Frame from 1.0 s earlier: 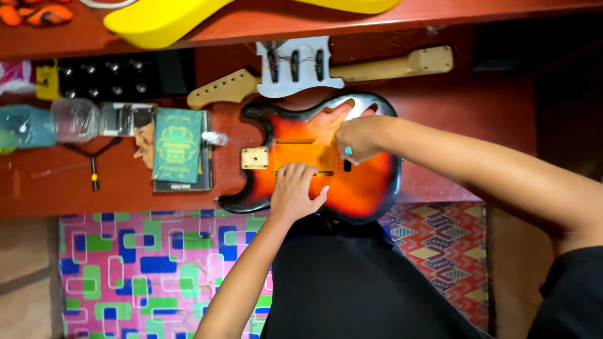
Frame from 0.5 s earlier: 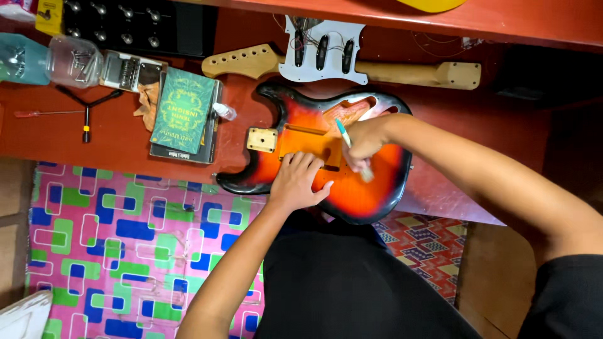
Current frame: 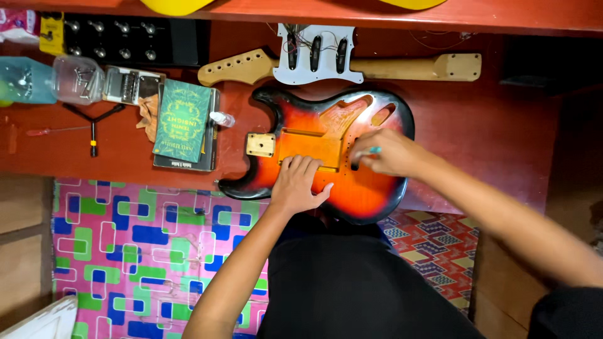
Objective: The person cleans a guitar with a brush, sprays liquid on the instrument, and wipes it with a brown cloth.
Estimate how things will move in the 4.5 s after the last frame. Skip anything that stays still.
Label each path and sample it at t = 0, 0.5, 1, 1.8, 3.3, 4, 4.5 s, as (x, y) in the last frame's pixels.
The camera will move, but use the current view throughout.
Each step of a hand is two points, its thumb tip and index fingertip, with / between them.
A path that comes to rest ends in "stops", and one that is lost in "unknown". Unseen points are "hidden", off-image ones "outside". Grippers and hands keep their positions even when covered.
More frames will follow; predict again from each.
small brush with white and teal handle: (367, 153) (351, 154) (291, 151) (274, 147) (343, 126) (325, 152) (148, 152)
small clear spray bottle with white top: (221, 119) (221, 119) (221, 119) (221, 119) (273, 158) (278, 149) (127, 183)
left hand: (331, 187)/(321, 165) (269, 165)/(276, 152) (254, 166)/(257, 138) (258, 171)/(260, 143) (271, 158)/(269, 138) (277, 158)/(271, 138) (118, 180)/(107, 162)
right hand: (360, 165)/(350, 165) (335, 161)/(336, 159) (278, 153)/(284, 153) (270, 133)/(271, 129) (344, 120)/(341, 119) (316, 160)/(318, 158) (133, 150)/(161, 143)

